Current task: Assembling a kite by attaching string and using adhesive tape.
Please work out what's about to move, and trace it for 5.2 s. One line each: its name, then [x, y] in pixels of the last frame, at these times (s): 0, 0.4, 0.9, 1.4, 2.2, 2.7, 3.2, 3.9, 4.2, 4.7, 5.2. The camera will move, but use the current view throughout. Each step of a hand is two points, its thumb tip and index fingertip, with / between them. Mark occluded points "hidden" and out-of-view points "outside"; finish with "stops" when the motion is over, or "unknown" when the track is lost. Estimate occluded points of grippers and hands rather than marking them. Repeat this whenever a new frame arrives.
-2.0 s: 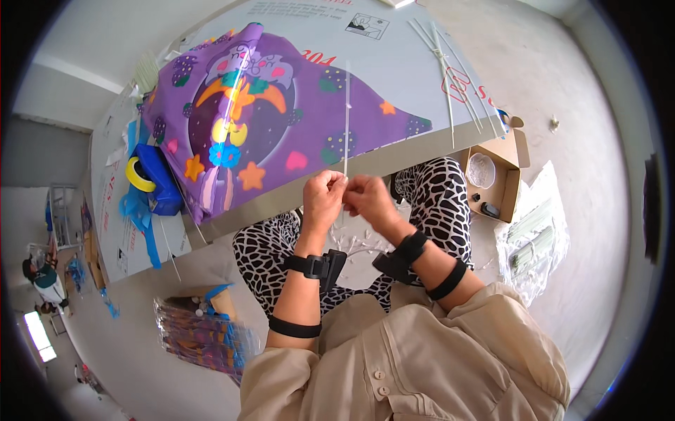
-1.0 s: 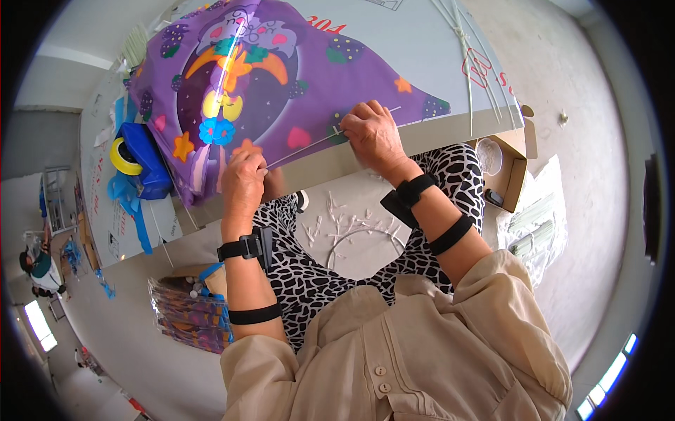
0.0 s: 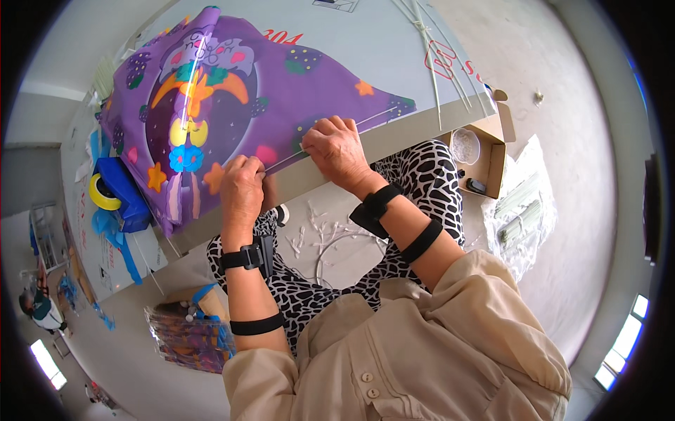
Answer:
plain thin white rod: [159, 225] [159, 225] [159, 225] [159, 225] [159, 225] [159, 225] [152, 220] [168, 275] [164, 275] [168, 277] [170, 277]
long strip of clear tape: hidden hidden hidden hidden hidden hidden hidden hidden hidden [127, 215] [193, 289]
left hand: [259, 173]/[257, 170] [261, 172]/[259, 170] [259, 171]/[261, 169] [263, 172]/[266, 164] [168, 233]/[165, 235] [164, 232]/[165, 233] [168, 228]/[165, 235] [226, 306]/[231, 309] [123, 236]/[122, 234] [118, 205]/[116, 213] [244, 331]/[250, 332]
right hand: [312, 147]/[311, 148] [312, 147]/[312, 147] [311, 146]/[311, 146] [315, 145]/[315, 143] [318, 144]/[316, 140] [320, 146]/[318, 139] [309, 154]/[305, 145] [212, 288]/[218, 291] [218, 292]/[224, 295] [209, 287]/[215, 291] [206, 281]/[212, 283]

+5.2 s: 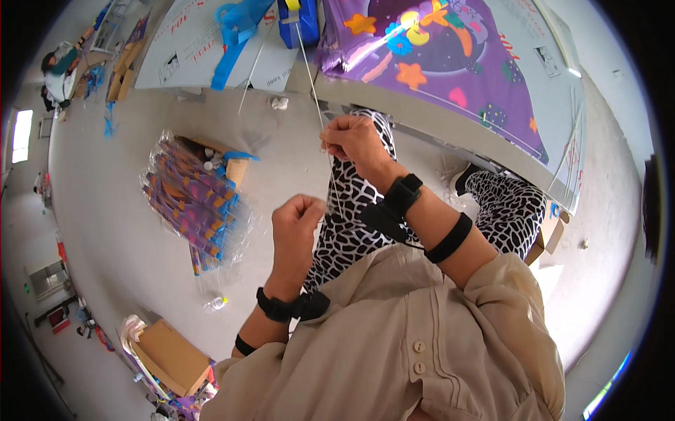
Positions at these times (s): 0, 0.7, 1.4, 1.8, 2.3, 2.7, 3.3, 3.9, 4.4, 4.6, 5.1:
plain thin white rod: [314, 93] [330, 39] [326, 55] stops
long strip of clear tape: [310, 126] [310, 128] [296, 114] [304, 126] [292, 133] [405, 125] [476, 153] [471, 126] stops
left hand: [323, 205]/[325, 211] [315, 226]/[315, 231] [309, 238]/[307, 240] [308, 249]/[304, 252] [288, 256]/[286, 258] [295, 226]/[291, 227] [355, 135]/[358, 133] [353, 101]/[353, 101] [353, 106]/[353, 104] [352, 106]/[353, 104] [366, 95]/[364, 96]
right hand: [321, 133]/[324, 139] [337, 58]/[341, 63] [298, 26]/[301, 28] [307, 39]/[313, 43] [287, 33]/[290, 35] [500, 64]/[499, 64] [545, 179]/[547, 183] [537, 164]/[535, 168] [536, 161]/[535, 169] [537, 161]/[536, 169] [539, 157]/[537, 158]

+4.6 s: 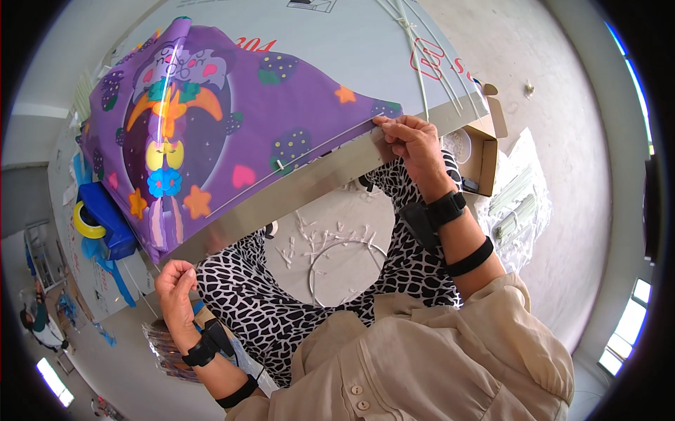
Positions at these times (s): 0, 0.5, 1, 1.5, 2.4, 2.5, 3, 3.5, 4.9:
long strip of clear tape: [280, 189] [283, 184] [271, 195] [271, 208] [281, 188] [288, 186] [310, 177] [390, 168] [304, 243]
left hand: [191, 271]/[191, 270] [189, 257]/[190, 257] [182, 266]/[182, 267] [191, 288]/[190, 290] [192, 268]/[192, 268] [196, 261]/[192, 248] [210, 246]/[212, 247] [261, 209]/[260, 211] [229, 326]/[233, 330]
right hand: [387, 124]/[394, 134] [388, 114]/[387, 117] [384, 127]/[388, 135] [388, 127]/[386, 132] [396, 119]/[395, 125] [409, 120]/[404, 126] [444, 113]/[437, 116] [520, 138]/[515, 139] [371, 156]/[381, 157]

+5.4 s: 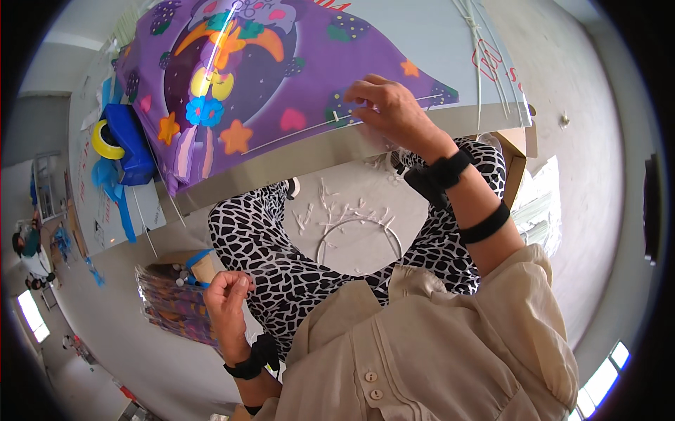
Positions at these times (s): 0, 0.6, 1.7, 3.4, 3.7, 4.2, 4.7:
thin white rod with connector: [335, 120] [334, 119] [336, 119] [336, 101] [334, 92] [334, 111] [337, 113]
right hand: [360, 108]/[352, 96] [344, 118]/[335, 111] [348, 113]/[336, 109] [350, 98]/[337, 95] [342, 91]/[341, 85] [346, 109]/[336, 103] [355, 107]/[348, 107]

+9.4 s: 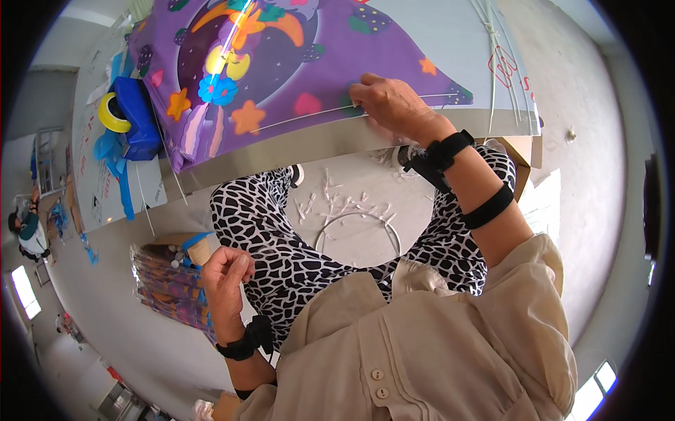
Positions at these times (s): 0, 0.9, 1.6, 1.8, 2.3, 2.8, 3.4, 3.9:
long strip of clear tape: [313, 184] [315, 185] [360, 201] [353, 200] [350, 216] [352, 222] [362, 218] [359, 220]
left hand: [243, 255]/[245, 264] [243, 255]/[244, 264] [237, 261]/[239, 267] [233, 273]/[233, 280] [250, 334]/[242, 334] [286, 363]/[272, 361] [289, 369]/[276, 369] [272, 361]/[258, 359]
right hand: [365, 100]/[361, 98] [371, 102]/[360, 97] [460, 137]/[457, 146] [451, 133]/[446, 144] [437, 128]/[430, 143] [416, 128]/[419, 136] [426, 125]/[417, 124] [428, 126]/[428, 124]

